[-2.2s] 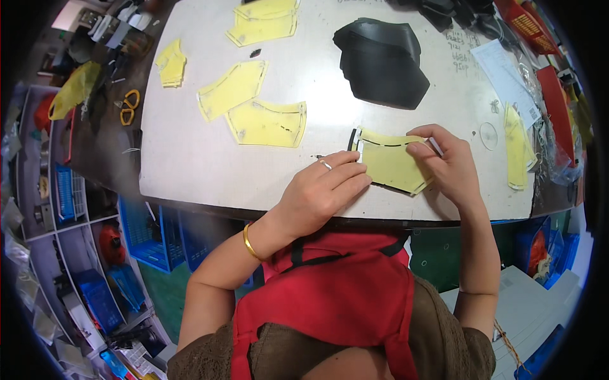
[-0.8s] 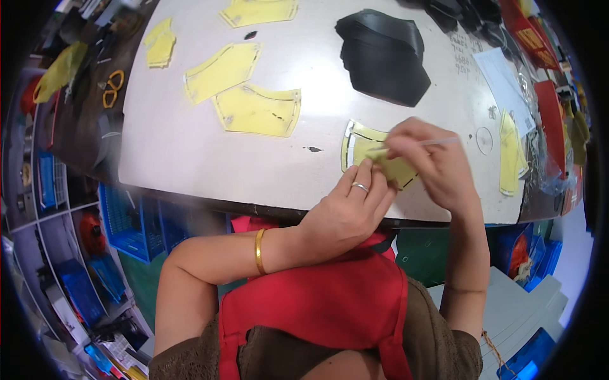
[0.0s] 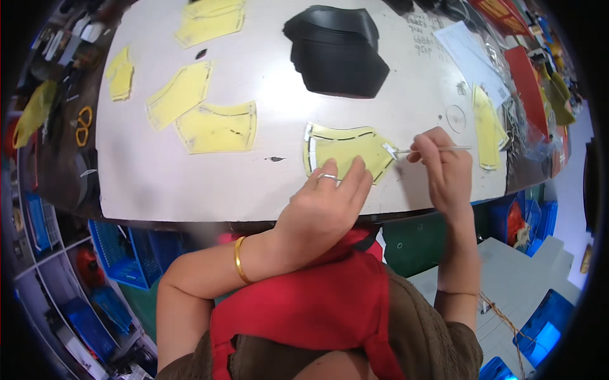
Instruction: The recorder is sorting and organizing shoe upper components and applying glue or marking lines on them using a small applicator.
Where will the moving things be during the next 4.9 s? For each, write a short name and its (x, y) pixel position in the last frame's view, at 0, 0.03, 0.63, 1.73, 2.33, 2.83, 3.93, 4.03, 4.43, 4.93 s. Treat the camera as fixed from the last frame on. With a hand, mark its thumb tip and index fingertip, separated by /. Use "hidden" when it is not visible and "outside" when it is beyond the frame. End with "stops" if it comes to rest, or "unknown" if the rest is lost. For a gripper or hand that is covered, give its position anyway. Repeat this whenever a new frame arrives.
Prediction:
yellow pattern template with white tape: (348, 152) (350, 152) (349, 150) (351, 168) (352, 165) (342, 164) (411, 120) (441, 105) (361, 170) (355, 171)
thin silver marking pen: (433, 149) (434, 152) hidden (386, 159) (457, 156) (365, 126) hidden hidden (404, 153) (390, 152)
black leather shoe piece: (343, 68) (343, 68) (343, 68) hidden hidden hidden hidden (421, 116) (442, 100) (442, 100)
black leather shoe piece: hidden hidden hidden (344, 73) (344, 73) (344, 73) (344, 73) (344, 73) (354, 195) hidden
left hand: (349, 195)/(363, 174) (348, 193)/(362, 173) (341, 182)/(352, 168) (325, 198)/(333, 185) (335, 206)/(352, 182) (349, 209)/(359, 185) (342, 155)/(353, 135) (333, 130)/(340, 103) (324, 198)/(329, 188) (324, 203)/(336, 187)
right hand: (419, 133)/(419, 145) (417, 137)/(417, 148) (390, 124)/(388, 123) (369, 150)/(376, 138) (425, 126)/(421, 125) (321, 138)/(334, 136) (442, 124)/(440, 122) (470, 109)/(468, 109) (386, 146)/(388, 139) (383, 154)/(387, 137)

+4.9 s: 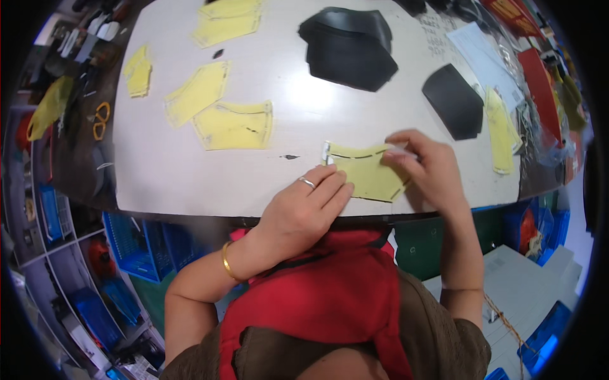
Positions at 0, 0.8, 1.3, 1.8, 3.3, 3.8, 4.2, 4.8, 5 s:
yellow pattern template with white tape: (366, 171) (329, 162) (363, 170) (365, 165) (365, 168) (337, 157) (354, 166) (365, 165) (365, 165)
thin silver marking pen: (402, 153) (346, 159) (443, 164) (430, 132) (421, 157) (371, 161) (381, 146) (427, 150) (398, 138)
left hand: (335, 202)/(347, 186) (363, 221)/(367, 194) (365, 208)/(376, 188) (360, 200)/(373, 184) (337, 199)/(358, 179) (361, 215)/(374, 189) (366, 211)/(379, 188) (362, 201)/(375, 186) (359, 199)/(371, 190)
right hand: (395, 155)/(399, 137) (330, 161)/(343, 160) (427, 147)/(431, 159) (413, 141)/(412, 139) (401, 168)/(407, 143) (345, 164)/(353, 162) (358, 145)/(373, 145) (427, 158)/(421, 153) (403, 150)/(405, 144)

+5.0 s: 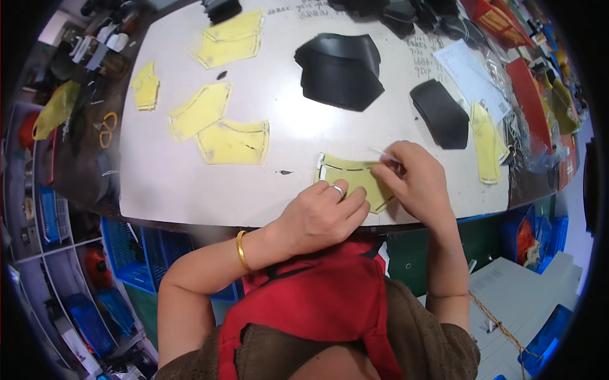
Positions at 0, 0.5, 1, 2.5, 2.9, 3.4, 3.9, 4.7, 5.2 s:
yellow pattern template with white tape: (355, 180) (394, 161) (358, 180) (328, 174) (342, 180) (356, 176) (383, 158) (368, 163) (356, 169)
thin silver marking pen: (386, 155) (389, 161) (391, 167) (358, 160) (362, 156) (399, 156) (428, 156) (413, 149) (396, 153)
black leather shoe piece: (342, 83) (351, 180) (355, 203) hidden hidden hidden hidden (443, 111) (443, 111)
black leather shoe piece: hidden (342, 82) (342, 82) (342, 82) (342, 82) (342, 82) (342, 82) (343, 182) (343, 188)
left hand: (349, 212)/(360, 203) (327, 204)/(340, 191) (331, 211)/(339, 198) (360, 221)/(366, 199) (362, 217)/(363, 196) (357, 212)/(367, 196) (353, 186)/(362, 175) (316, 196)/(326, 186) (323, 196)/(330, 186)
right hand: (390, 165)/(392, 160) (431, 146)/(430, 143) (376, 162)/(380, 152) (325, 170)/(337, 164) (334, 159)/(350, 155) (396, 193)/(400, 197) (417, 150)/(420, 147) (393, 146)/(393, 137) (378, 151)/(379, 141)

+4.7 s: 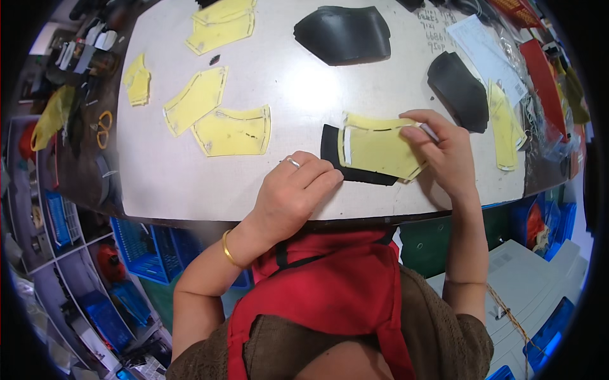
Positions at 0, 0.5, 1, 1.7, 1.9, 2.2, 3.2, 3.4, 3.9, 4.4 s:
yellow pattern template with white tape: (381, 147) (368, 154) (375, 135) (371, 138) (376, 150) (367, 153) (361, 150) (332, 145) (367, 149) (370, 147)
thin silver marking pen: (428, 132) (410, 135) (414, 122) (419, 103) (414, 116) (405, 123) (414, 131) (354, 142) (448, 132) (461, 108)
black leather shoe piece: (354, 169) (355, 175) (362, 156) (359, 168) (360, 174) (364, 177) hidden hidden hidden hidden
left hand: (325, 185)/(335, 174) (333, 184)/(340, 173) (330, 151)/(343, 140) (336, 175)/(344, 165) (336, 181)/(344, 173) (337, 180)/(344, 168) (365, 200)/(373, 173) (369, 203)/(375, 175) (369, 199)/(380, 176) (365, 185)/(375, 169)
right hand: (407, 129)/(406, 119) (391, 134)/(391, 123) (393, 112)/(393, 112) (394, 117)/(395, 114) (395, 127)/(395, 124) (389, 133)/(392, 124) (388, 124)/(387, 130) (334, 152)/(345, 151) (415, 124)/(426, 134) (424, 119)/(417, 124)

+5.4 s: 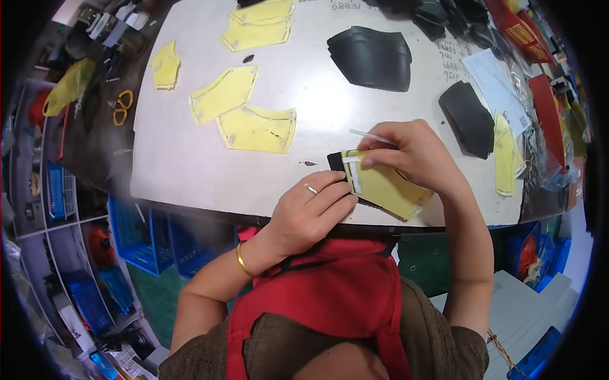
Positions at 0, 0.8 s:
yellow pattern template with white tape: (386, 185) (369, 180)
thin silver marking pen: (374, 137) (392, 142)
black leather shoe piece: (339, 163) (371, 206)
right hand: (366, 158)/(366, 149) (385, 170)/(388, 149)

